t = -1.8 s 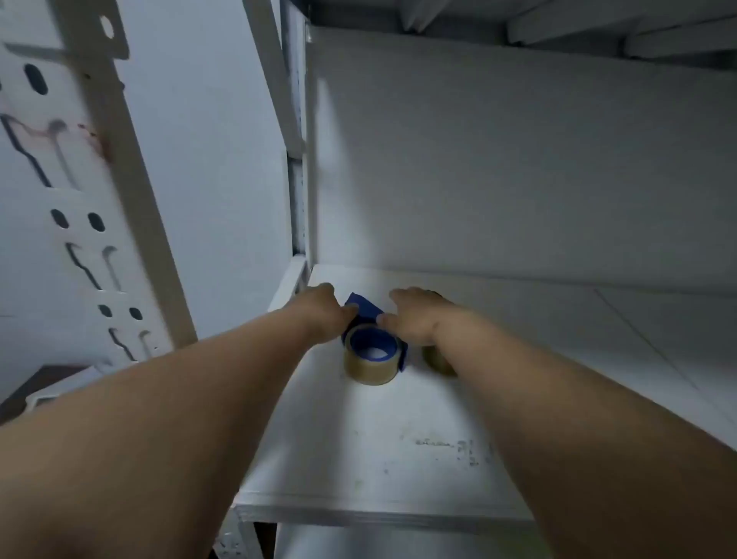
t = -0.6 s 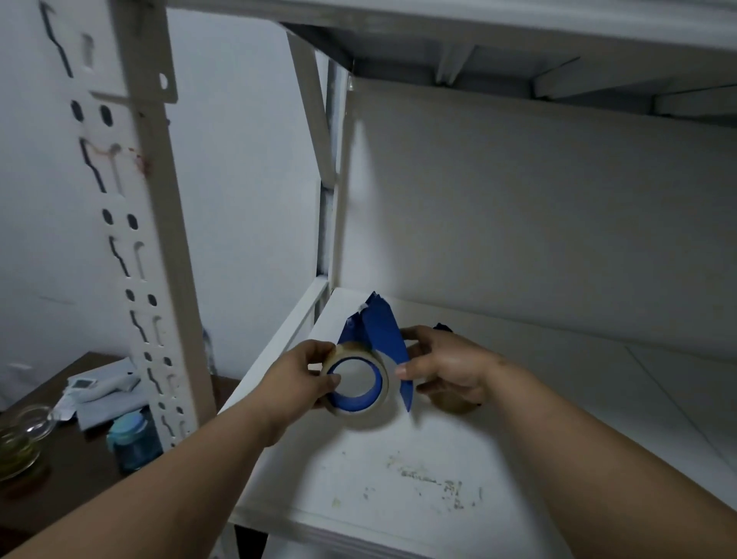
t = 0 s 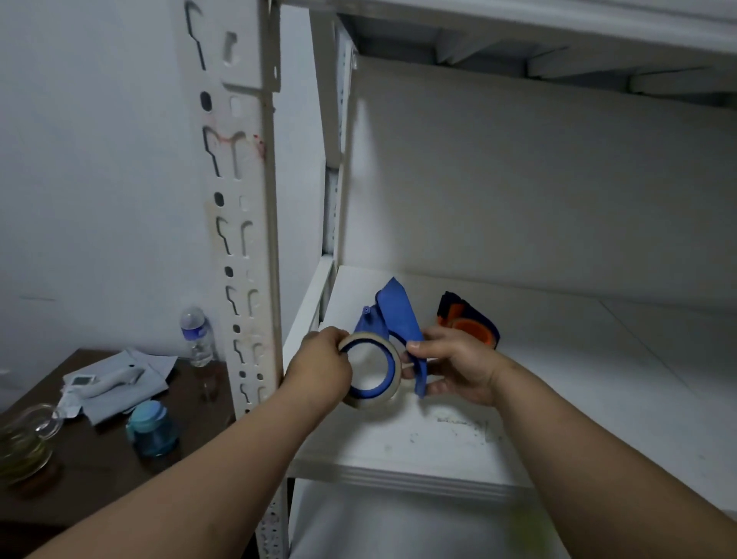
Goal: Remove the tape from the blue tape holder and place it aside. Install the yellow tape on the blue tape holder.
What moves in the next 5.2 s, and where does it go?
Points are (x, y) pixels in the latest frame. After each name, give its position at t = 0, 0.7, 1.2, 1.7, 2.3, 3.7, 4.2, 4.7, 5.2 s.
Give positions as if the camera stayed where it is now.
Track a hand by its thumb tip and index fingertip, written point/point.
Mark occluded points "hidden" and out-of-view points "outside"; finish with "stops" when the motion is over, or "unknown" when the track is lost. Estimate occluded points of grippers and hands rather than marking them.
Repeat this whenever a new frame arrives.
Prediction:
blue tape dispenser: (388, 335) (384, 311) (380, 383) (379, 345) (661, 396) outside outside outside outside
brown tape roll: (370, 370) (390, 338) (414, 306) (412, 327) (421, 324) stops
left hand: (336, 352)/(355, 343) (374, 315)/(395, 320) (369, 370)/(343, 338) (367, 350)/(341, 333) (632, 396)/(643, 392) outside outside outside (723, 352)/outside
right hand: (404, 350)/(397, 343) (395, 348)/(417, 365) (431, 316)/(416, 295) (430, 321)/(421, 317) (668, 423)/(657, 421) outside outside outside outside

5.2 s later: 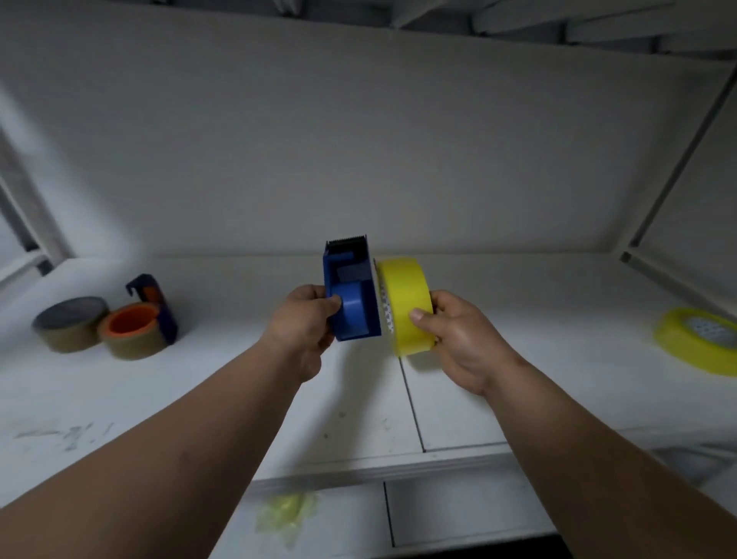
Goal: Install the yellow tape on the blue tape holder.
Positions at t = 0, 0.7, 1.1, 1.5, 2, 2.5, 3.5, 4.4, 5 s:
blue tape dispenser: (351, 289) (56, 338) outside outside outside outside outside outside outside
yellow tape roll: (404, 305) (99, 342) outside outside outside outside (55, 337) outside outside
left hand: (333, 302)/(341, 296) (45, 360)/(57, 346) outside outside outside outside outside outside outside
right hand: (410, 312)/(407, 304) (82, 413)/(93, 356) outside outside outside outside outside/(56, 316) outside outside

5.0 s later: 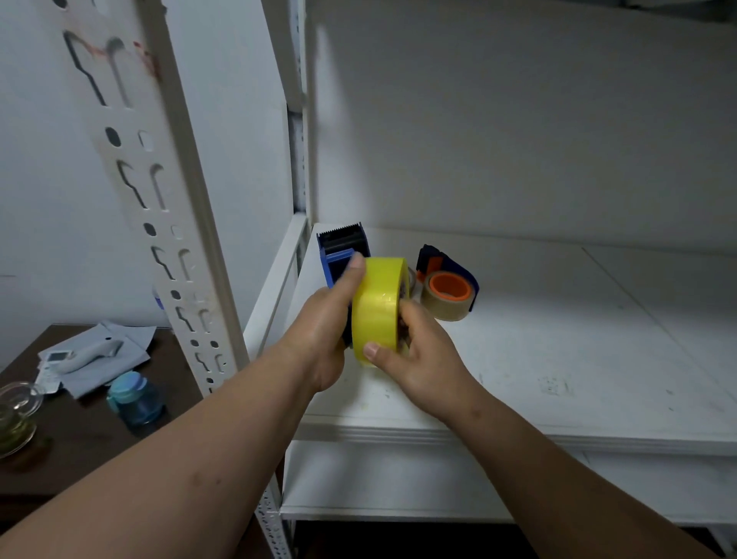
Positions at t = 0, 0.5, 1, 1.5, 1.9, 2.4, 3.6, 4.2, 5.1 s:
blue tape dispenser: (343, 259) (353, 270) (409, 265) (453, 282) (394, 251) (386, 242) (392, 274) (399, 279) (401, 278)
yellow tape roll: (380, 309) (385, 327) (418, 343) (429, 363) (419, 309) (407, 295) (393, 341) (401, 346) (413, 342)
left hand: (366, 260)/(385, 283) (374, 304)/(385, 301) (391, 316)/(417, 305) (395, 292)/(428, 299) (419, 286)/(422, 284) (369, 246)/(397, 259) (415, 334)/(409, 320) (430, 317)/(394, 320) (416, 322)/(394, 347)
right hand: (364, 342)/(373, 311) (430, 296)/(425, 297) (433, 300)/(408, 309) (485, 270)/(447, 270) (469, 258)/(471, 272) (417, 311)/(419, 277) (405, 290)/(412, 295) (422, 276)/(430, 288) (434, 259)/(438, 268)

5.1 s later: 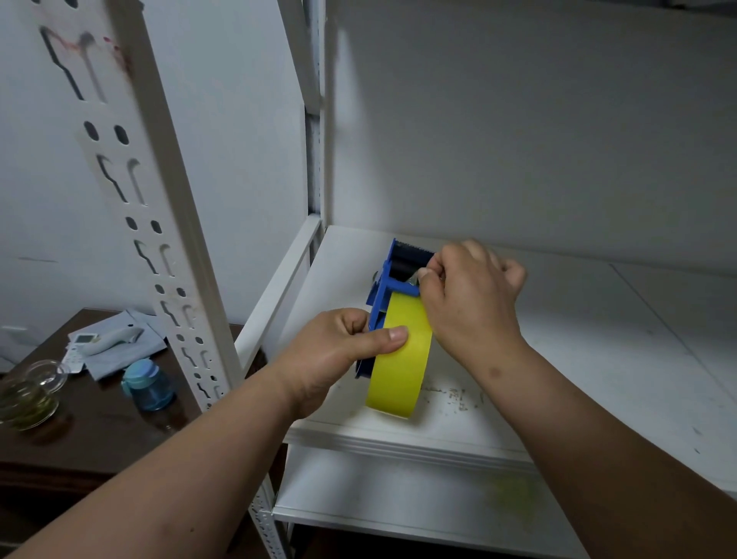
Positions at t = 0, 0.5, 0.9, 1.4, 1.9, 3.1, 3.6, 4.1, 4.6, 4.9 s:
blue tape dispenser: (391, 286) (395, 286) (392, 292) (385, 293) (382, 299) (367, 305) (373, 305) (390, 319) (391, 325) (390, 330)
yellow tape roll: (401, 354) (398, 355) (399, 364) (378, 358) (388, 353) (370, 360) (368, 363) (380, 386) (379, 393) (377, 399)
left hand: (405, 334)/(377, 358) (400, 310)/(372, 352) (407, 362)/(402, 314) (390, 295)/(374, 323) (395, 348)/(384, 347) (378, 361)/(358, 339) (369, 356)/(359, 347) (368, 393)/(367, 366) (366, 402)/(367, 371) (373, 407)/(370, 374)
right hand: (432, 268)/(434, 278) (433, 258)/(435, 265) (424, 267)/(425, 272) (414, 255)/(415, 262) (414, 257)/(412, 269) (396, 215)/(399, 227) (400, 214)/(408, 225) (393, 239)/(405, 246) (384, 277)/(389, 278) (393, 292)/(382, 267)

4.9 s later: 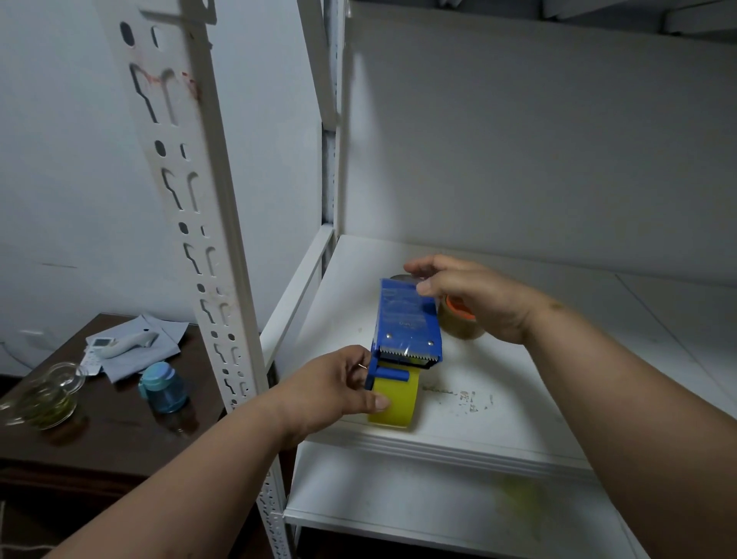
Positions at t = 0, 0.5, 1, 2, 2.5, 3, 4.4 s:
blue tape dispenser: (405, 331) (409, 338) (408, 335) (396, 313) (391, 309) (399, 308) (372, 278)
yellow tape roll: (394, 396) (395, 404) (393, 400) (390, 371) (386, 367) (392, 367) (381, 329)
left hand: (391, 403)/(386, 373) (394, 417)/(380, 382) (386, 409)/(382, 377) (388, 382)/(383, 338) (392, 285)/(391, 301) (386, 279)/(392, 294) (382, 309)/(385, 312)
right hand: (410, 294)/(399, 272) (398, 293)/(395, 274) (383, 294)/(389, 280) (405, 299)/(403, 289) (399, 292)/(393, 289) (409, 265)/(412, 292) (375, 335)/(369, 313)

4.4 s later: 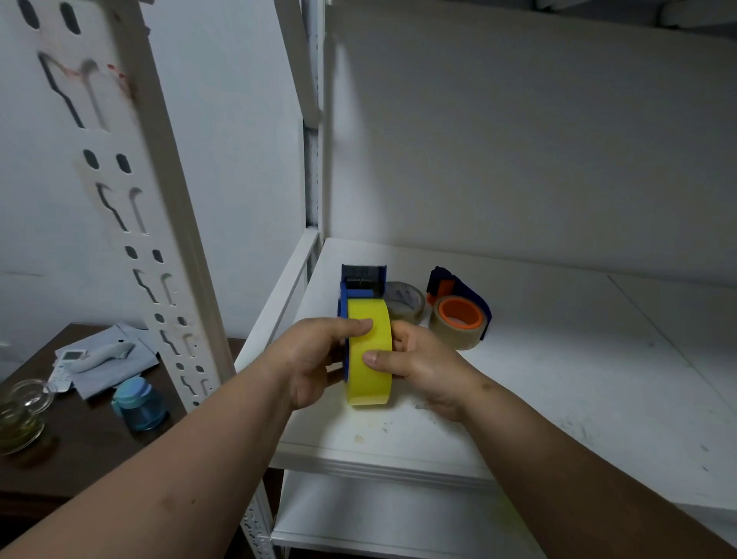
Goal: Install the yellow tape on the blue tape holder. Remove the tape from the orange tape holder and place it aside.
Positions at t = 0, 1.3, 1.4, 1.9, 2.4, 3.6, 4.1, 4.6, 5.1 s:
blue tape dispenser: (359, 294) (362, 283) (363, 278) (369, 256) (359, 296) (362, 283) stops
yellow tape roll: (370, 350) (353, 322) (353, 319) (355, 296) (355, 323) (353, 304) stops
orange and navy tape dispenser: (458, 303) (458, 303) (458, 303) (458, 303) (458, 303) (468, 297) (480, 268) (510, 304) (465, 291)
brown tape roll: (457, 325) (457, 325) (457, 325) (457, 325) (457, 325) (462, 324) (469, 297) (479, 334) (444, 321)
left hand: (370, 326)/(374, 329) (352, 311)/(333, 302) (354, 307)/(328, 290) (356, 290)/(328, 264) (333, 305)/(322, 312) (373, 326)/(377, 293) (476, 292)/(466, 300) (482, 321)/(478, 318) (412, 309)/(431, 311)
right hand: (364, 356)/(357, 331) (362, 318)/(348, 299) (395, 281)/(387, 250) (390, 289)/(387, 274) (360, 345)/(363, 316) (471, 338)/(461, 321) (472, 332)/(473, 317) (526, 309)/(498, 312) (475, 314)/(484, 303)

